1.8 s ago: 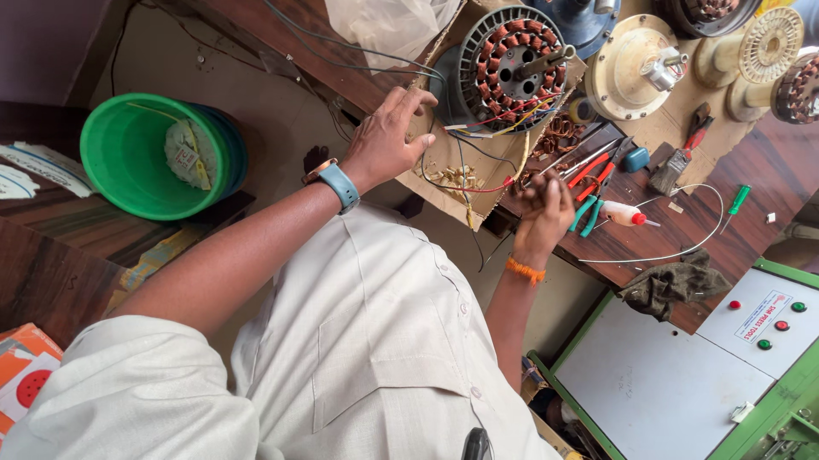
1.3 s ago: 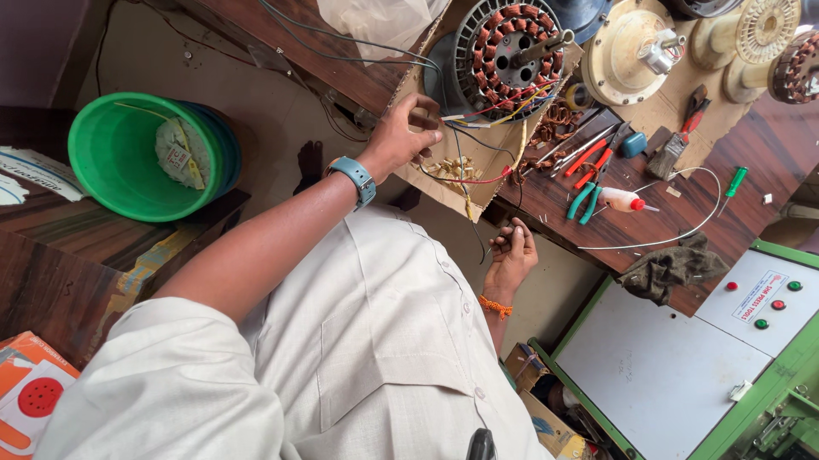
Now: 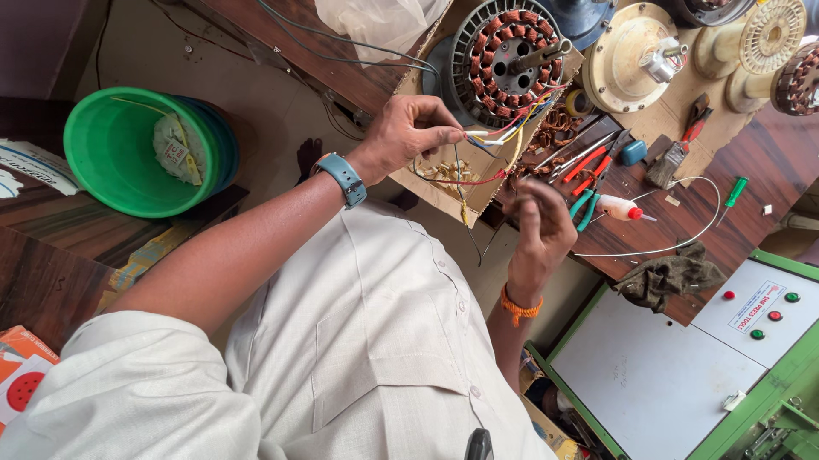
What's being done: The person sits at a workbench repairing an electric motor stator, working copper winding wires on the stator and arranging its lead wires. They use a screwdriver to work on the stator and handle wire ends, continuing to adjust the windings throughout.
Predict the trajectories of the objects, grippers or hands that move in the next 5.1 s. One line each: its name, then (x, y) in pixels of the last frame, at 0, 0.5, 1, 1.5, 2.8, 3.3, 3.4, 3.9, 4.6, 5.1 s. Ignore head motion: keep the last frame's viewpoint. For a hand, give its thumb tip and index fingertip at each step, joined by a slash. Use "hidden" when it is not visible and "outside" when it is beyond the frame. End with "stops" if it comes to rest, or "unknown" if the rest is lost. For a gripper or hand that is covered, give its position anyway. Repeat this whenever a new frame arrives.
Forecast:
colored lead wires with white sleeves: (502, 130) (522, 128) (519, 126) (521, 118) (521, 109) (511, 105) (509, 104) (510, 108) (507, 117) (499, 102)
thin black test lead: (420, 172) (428, 181) (436, 181) (426, 176) (424, 167) (421, 159) (421, 158) (428, 174) (431, 166) (429, 154)
left hand: (460, 136)/(457, 137) (489, 131)/(492, 132) (474, 128)/(476, 127) (456, 95)/(458, 123) (481, 108)/(477, 105) (449, 112)/(468, 71) (442, 118)/(465, 70) (465, 136)/(464, 104) (452, 134)/(456, 131) (431, 122)/(432, 128)
right hand: (530, 198)/(530, 184) (494, 146)/(497, 135) (481, 135)/(487, 131) (476, 135)/(485, 135) (487, 121)/(485, 120) (458, 125)/(466, 121) (457, 129)/(464, 124) (469, 127)/(473, 120) (469, 132)/(473, 125) (450, 119)/(451, 114)

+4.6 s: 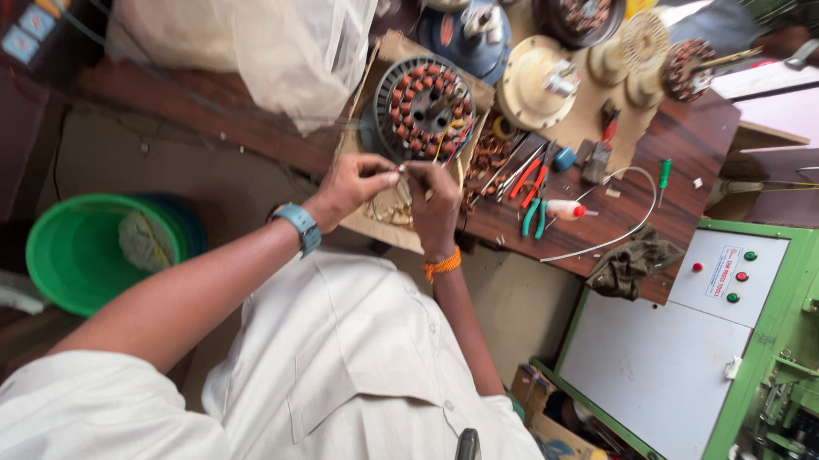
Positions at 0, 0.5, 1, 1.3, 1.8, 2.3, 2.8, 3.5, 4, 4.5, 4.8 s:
colored lead wires with white sleeves: (438, 153) (428, 142) (430, 155) (430, 160) (428, 167) (425, 165) (412, 158) (419, 139) (423, 134) (412, 133) (410, 132)
red test lead with yellow sleeve: (459, 179) (459, 179) (459, 179) (459, 179) (459, 179) (455, 185) (451, 190) (452, 192) (448, 201) (453, 195) (454, 191)
thin black test lead: (375, 208) (369, 200) (365, 201) (337, 203) (348, 196) (360, 210) stops
left hand: (395, 177)/(398, 174) (375, 170)/(378, 176) (362, 188)/(354, 191) (335, 199)/(321, 195) (368, 164)/(365, 157) (383, 177)/(382, 173) (369, 164)/(368, 161) (383, 110)/(377, 116) (384, 100)/(378, 106) (369, 96)/(365, 104) (366, 104)/(362, 107)
right hand: (408, 172)/(410, 166) (389, 165)/(389, 161) (397, 176)/(397, 174) (389, 189)/(378, 159) (501, 154)/(492, 143) (465, 140)/(451, 132) (483, 162)/(477, 155) (460, 155)/(462, 145) (461, 160)/(457, 163) (468, 156)/(465, 146) (455, 147)/(460, 129)

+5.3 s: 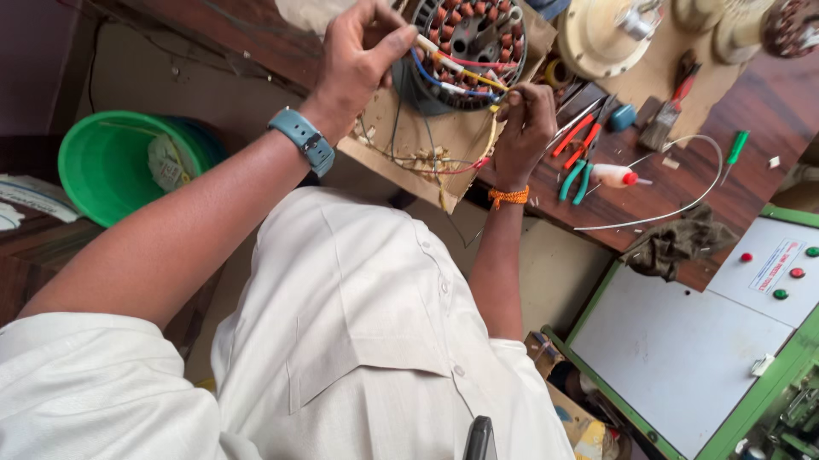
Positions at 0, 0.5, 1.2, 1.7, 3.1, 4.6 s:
copper-wound motor stator: (471, 41) (471, 41) (471, 41) (471, 41) (493, 29) (487, 32)
colored lead wires with white sleeves: (458, 73) (482, 78) (486, 82) (477, 71) (496, 87) (487, 87)
left hand: (410, 36)/(403, 43) (466, 55)/(458, 52) (478, 58)/(459, 61) (457, 39)/(444, 51) (487, 79)/(494, 66) (479, 87)/(482, 65)
right hand: (515, 96)/(513, 98) (521, 72)/(515, 63) (508, 92)/(517, 79) (501, 92)/(510, 82) (509, 91)/(512, 80) (498, 86)/(502, 75)

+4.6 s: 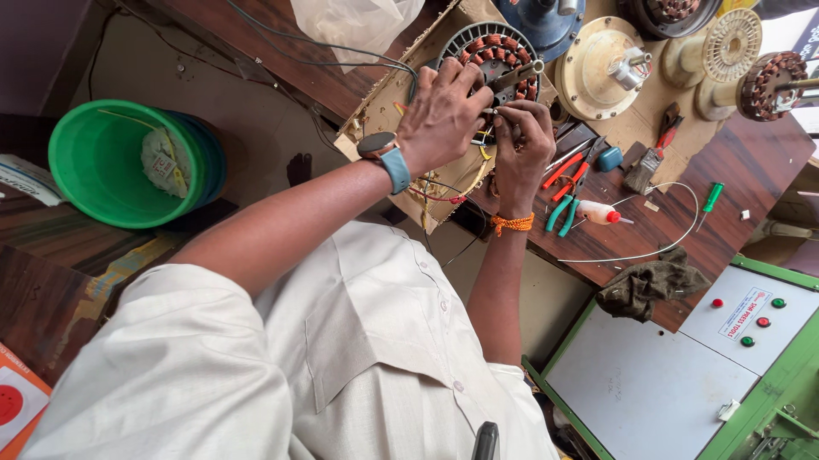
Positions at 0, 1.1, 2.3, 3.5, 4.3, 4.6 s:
left hand: (479, 117)/(484, 98) (482, 111)/(479, 103) (485, 103)/(483, 94) (474, 110)/(470, 106) (498, 110)/(495, 95) (474, 117)/(483, 98)
right hand: (497, 118)/(501, 109) (487, 120)/(497, 109) (496, 110)/(500, 104) (489, 117)/(492, 108) (493, 135)/(500, 122) (496, 116)/(501, 108)

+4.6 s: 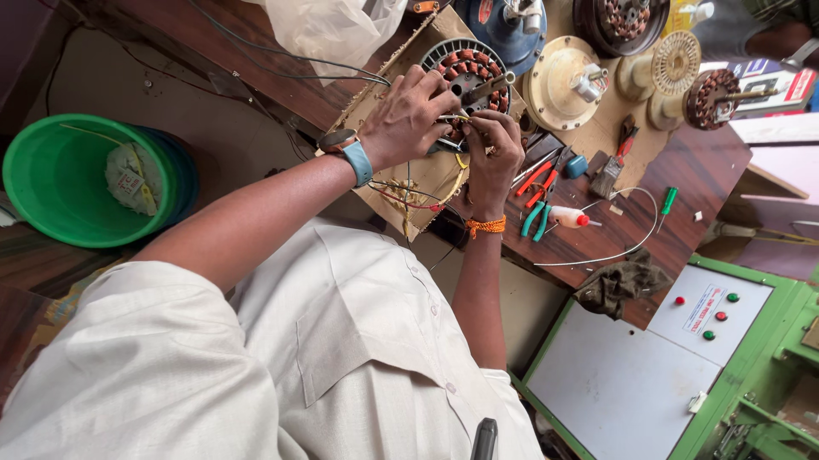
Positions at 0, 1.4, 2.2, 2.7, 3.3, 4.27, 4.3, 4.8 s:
left hand: (446, 126)/(453, 107) (461, 120)/(461, 114) (466, 117)/(462, 106) (463, 116)/(459, 104) (439, 121)/(451, 101) (447, 127)/(440, 115) (446, 127)/(440, 115) (447, 114)/(443, 117)

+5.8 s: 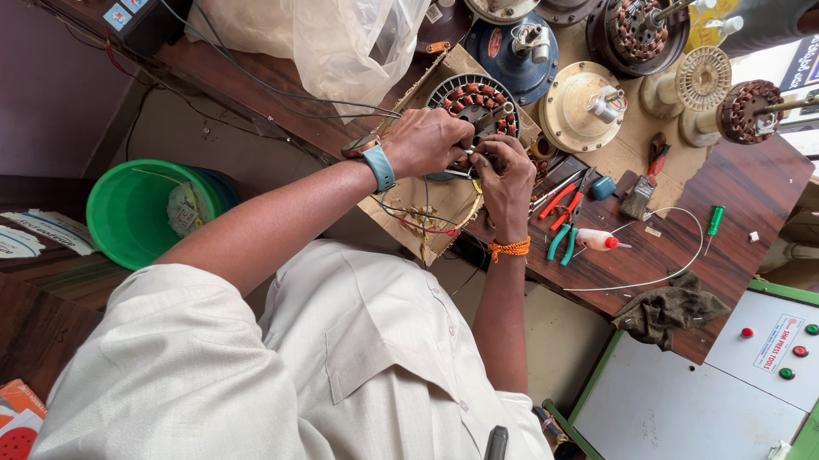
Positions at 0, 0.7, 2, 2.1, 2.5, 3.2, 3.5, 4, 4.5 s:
left hand: (464, 154)/(461, 144) (468, 149)/(466, 144) (468, 128)/(459, 116) (463, 132)/(454, 123) (462, 150)/(453, 146) (473, 144)/(467, 134) (464, 167)/(483, 138) (473, 157)/(477, 150) (475, 157)/(479, 148)
right hand: (472, 154)/(478, 148) (471, 154)/(476, 140) (481, 150)/(487, 137) (481, 157)/(486, 145) (502, 158)/(498, 146) (476, 178)/(481, 165) (471, 167)/(476, 157) (476, 160)/(479, 158) (481, 163)/(484, 168)

